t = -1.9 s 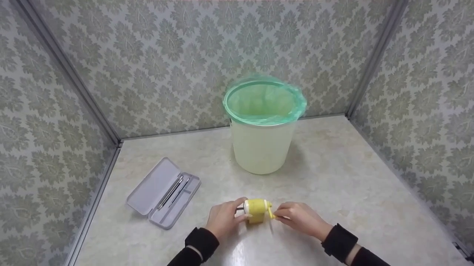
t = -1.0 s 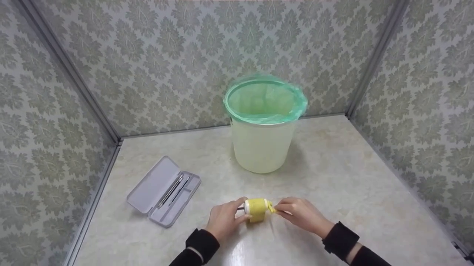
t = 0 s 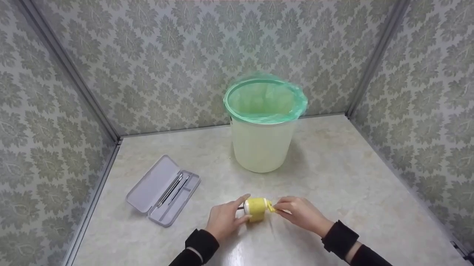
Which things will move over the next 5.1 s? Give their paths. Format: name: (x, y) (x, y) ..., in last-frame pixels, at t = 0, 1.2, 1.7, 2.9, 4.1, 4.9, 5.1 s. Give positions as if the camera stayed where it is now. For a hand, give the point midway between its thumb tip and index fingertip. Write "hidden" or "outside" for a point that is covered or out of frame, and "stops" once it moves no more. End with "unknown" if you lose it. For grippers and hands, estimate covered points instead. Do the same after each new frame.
right hand: (270, 209) (270, 202) (269, 197) (267, 192) (264, 192) (269, 206) (268, 209)

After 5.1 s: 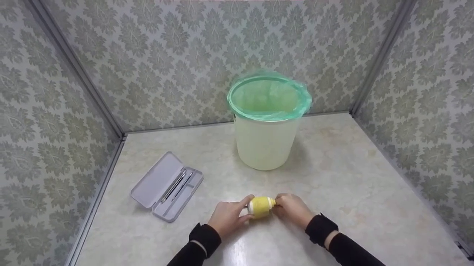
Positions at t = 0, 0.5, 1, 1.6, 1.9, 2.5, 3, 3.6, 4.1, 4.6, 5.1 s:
right hand: (271, 206) (270, 209) (269, 212) (272, 217) (272, 216) (274, 205) (272, 198) (270, 191) (268, 188) stops

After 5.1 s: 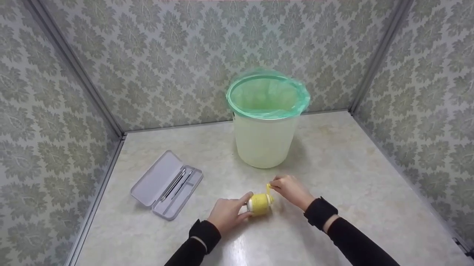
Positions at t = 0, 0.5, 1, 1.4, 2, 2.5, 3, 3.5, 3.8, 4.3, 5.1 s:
right hand: (266, 186) (267, 193) (269, 204) (268, 210) (271, 213) (272, 212) (273, 211) (272, 202) (272, 195) (268, 187) (267, 186)

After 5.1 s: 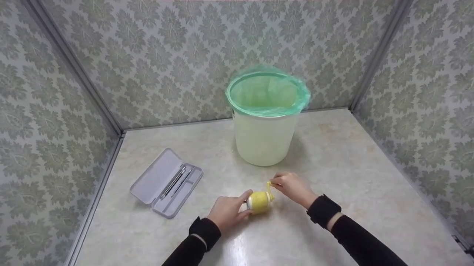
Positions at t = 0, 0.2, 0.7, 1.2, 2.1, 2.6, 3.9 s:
right hand: (267, 184) (266, 185) (267, 193) (269, 197) (270, 197) (269, 199) (269, 210)

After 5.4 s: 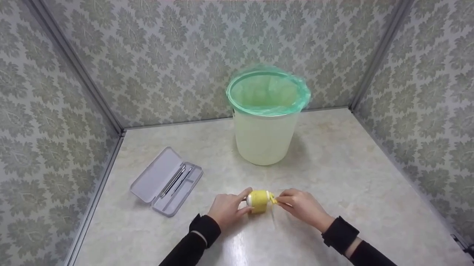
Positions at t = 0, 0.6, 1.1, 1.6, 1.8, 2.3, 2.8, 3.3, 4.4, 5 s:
right hand: (273, 201) (272, 196) (270, 187) (267, 182) (266, 181) (265, 182) (265, 185) (265, 188) (268, 209) (272, 210)

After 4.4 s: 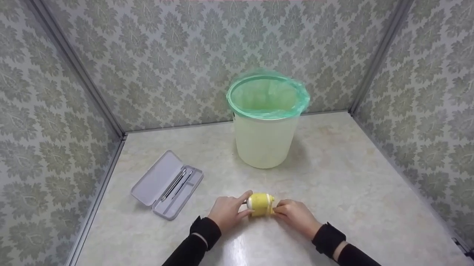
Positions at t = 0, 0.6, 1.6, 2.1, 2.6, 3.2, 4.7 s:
right hand: (268, 212) (272, 213) (269, 190) (268, 185) (266, 186) (269, 205) (274, 201)

